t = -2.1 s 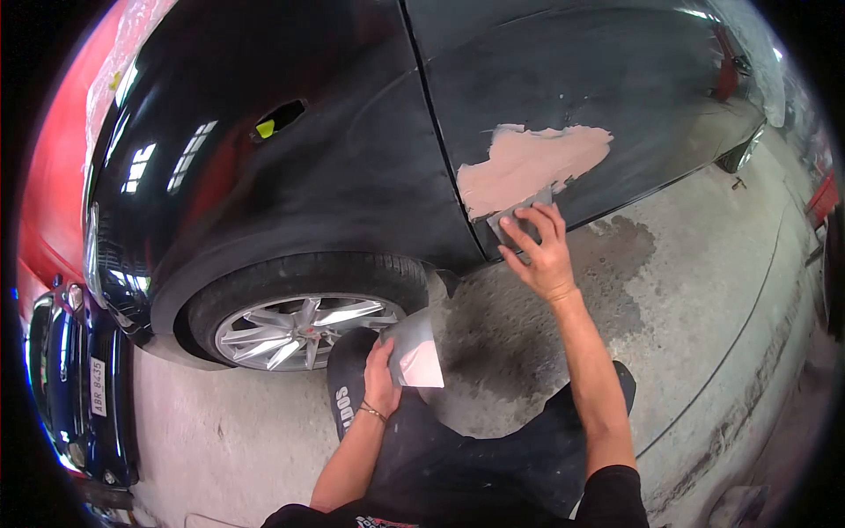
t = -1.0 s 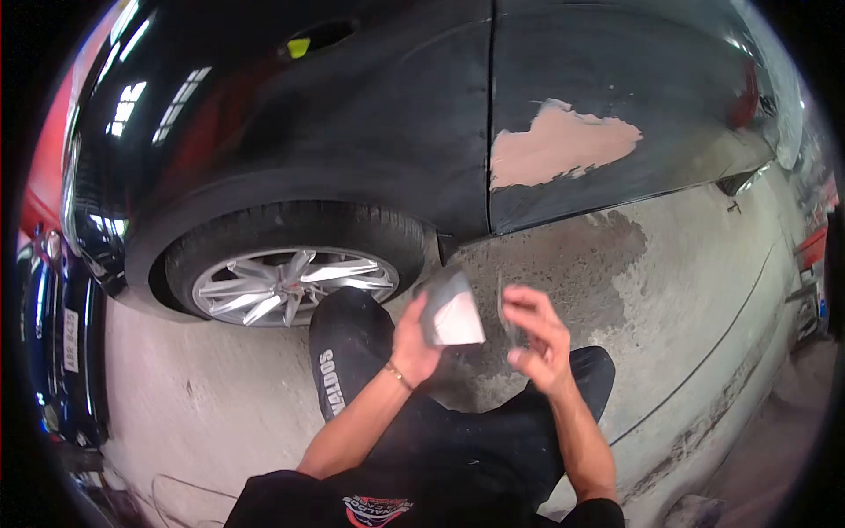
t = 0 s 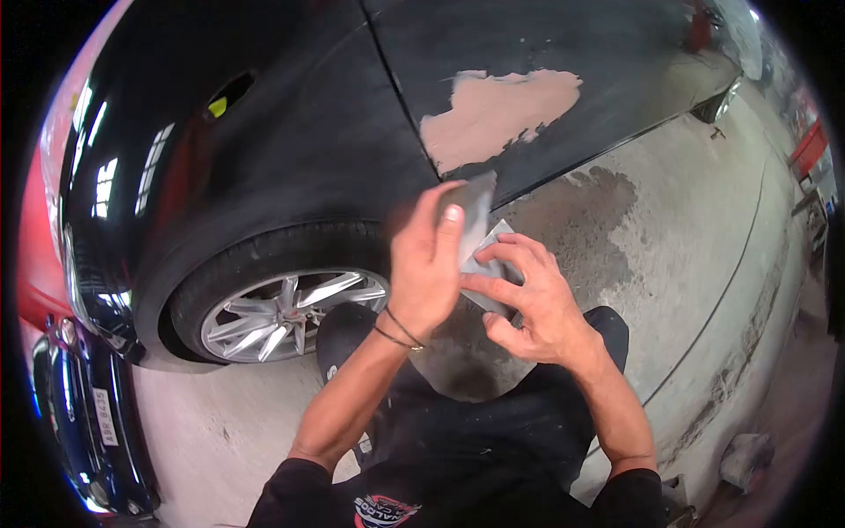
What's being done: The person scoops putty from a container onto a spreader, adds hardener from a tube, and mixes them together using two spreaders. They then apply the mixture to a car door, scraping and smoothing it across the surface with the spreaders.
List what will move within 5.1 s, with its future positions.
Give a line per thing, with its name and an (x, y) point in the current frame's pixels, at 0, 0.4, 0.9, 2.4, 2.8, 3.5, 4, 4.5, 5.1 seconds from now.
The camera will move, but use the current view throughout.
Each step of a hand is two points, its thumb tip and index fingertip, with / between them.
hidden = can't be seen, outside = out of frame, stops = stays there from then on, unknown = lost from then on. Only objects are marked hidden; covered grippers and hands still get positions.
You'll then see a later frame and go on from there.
large metal putty spreader: (467, 211) (375, 298) (380, 326) stops
small metal putty spreader: (490, 268) (570, 168) (566, 127) (520, 141) (478, 189) (556, 110) (487, 161) (553, 156) (509, 170)
left hand: (454, 207)/(460, 190) (339, 289)/(346, 270) (354, 319)/(359, 302) stops
right hand: (499, 314)/(470, 280) (588, 171)/(578, 145) (571, 127)/(571, 109) (501, 151)/(524, 128) (459, 203)/(477, 175) (546, 120)/(562, 100) (469, 174)/(492, 146) (545, 171)/(559, 146) (493, 180)/(515, 155)

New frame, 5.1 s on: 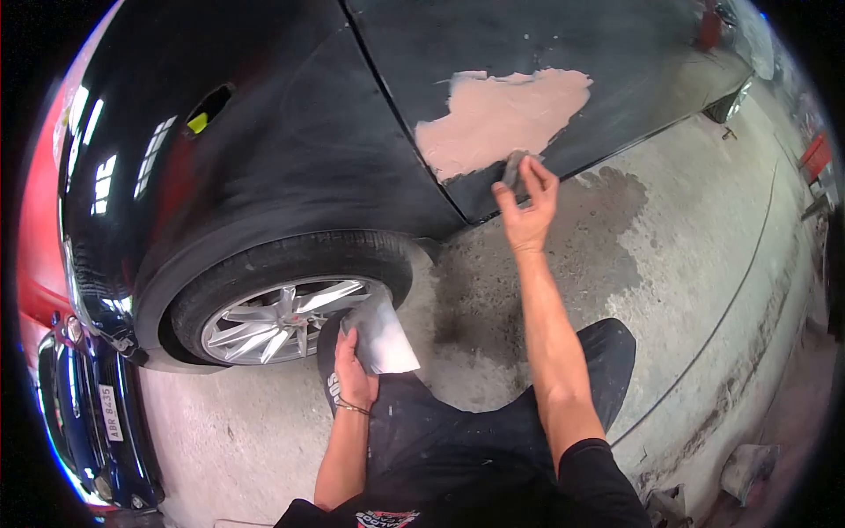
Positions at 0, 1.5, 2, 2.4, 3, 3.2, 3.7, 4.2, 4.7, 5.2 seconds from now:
large metal putty spreader: (380, 335) (433, 313) (420, 335) (414, 332) (432, 314) (429, 318) (439, 306) (439, 308) (449, 349) (418, 252)
small metal putty spreader: (515, 176) (454, 357) (470, 235) (458, 224) (450, 350) (493, 328) (469, 331) (458, 358) (458, 338) (520, 351)
left hand: (352, 331)/(358, 311) (405, 302)/(419, 290) (388, 325)/(401, 317) (382, 323)/(396, 312) (404, 311)/(418, 296) (398, 306)/(411, 290) (427, 303)/(437, 279) (417, 299)/(432, 287) (439, 313)/(459, 325) (382, 260)/(387, 241)
right hand: (498, 187)/(522, 160) (451, 381)/(442, 341) (468, 210)/(470, 217) (452, 198)/(460, 203) (448, 383)/(438, 348) (492, 360)/(482, 331) (461, 373)/(445, 348) (458, 402)/(446, 371) (464, 377)/(455, 350) (538, 335)/(521, 326)

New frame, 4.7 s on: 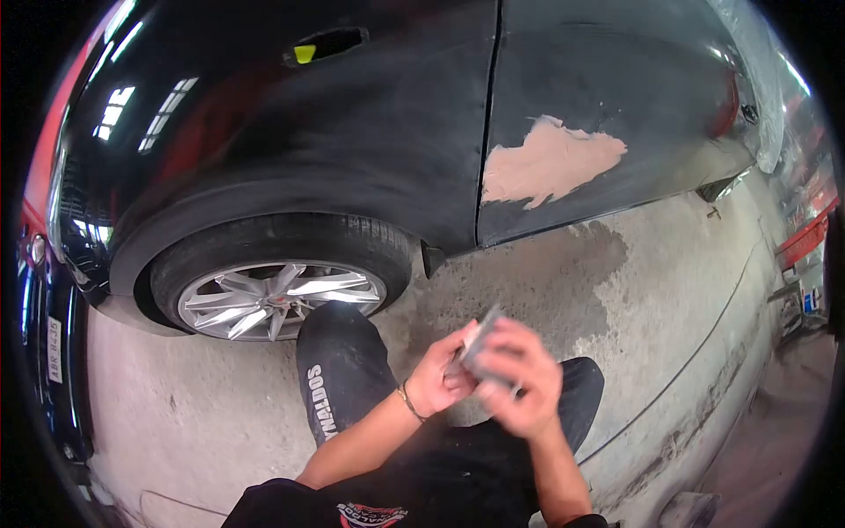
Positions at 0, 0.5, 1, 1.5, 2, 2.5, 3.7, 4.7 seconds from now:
large metal putty spreader: (461, 359) (457, 262) (480, 280) (491, 327) (465, 308) (471, 319) (450, 314) (402, 294)
small metal putty spreader: (486, 348) (523, 370) (529, 334) (506, 336) (503, 372) (514, 370) (464, 354) (548, 312)
left hand: (455, 323)/(475, 338) (422, 261)/(427, 244) (450, 274)/(457, 256) (489, 318)/(487, 303) (452, 292)/(453, 283) (449, 298)/(457, 288) (441, 312)/(444, 295) (365, 282)/(372, 258)
right hand: (483, 385)/(484, 358) (543, 357)/(526, 348) (540, 322)/(527, 323) (509, 361)/(494, 330) (494, 399)/(497, 388) (516, 375)/(507, 350) (472, 379)/(447, 356) (540, 328)/(550, 297)

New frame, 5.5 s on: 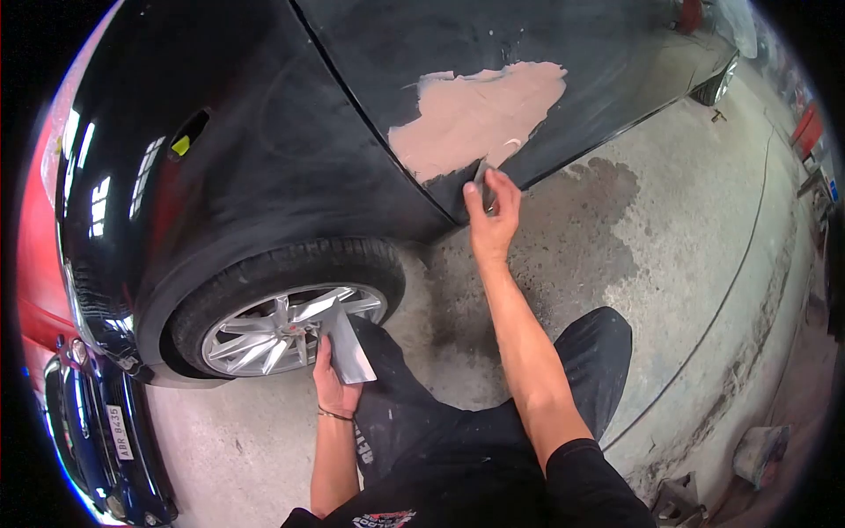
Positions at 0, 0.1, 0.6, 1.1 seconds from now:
small metal putty spreader: (485, 185) (482, 203) (524, 143) (489, 182)
right hand: (468, 189)/(486, 175) (469, 211)/(482, 195) (520, 147)/(533, 132) (463, 191)/(482, 174)

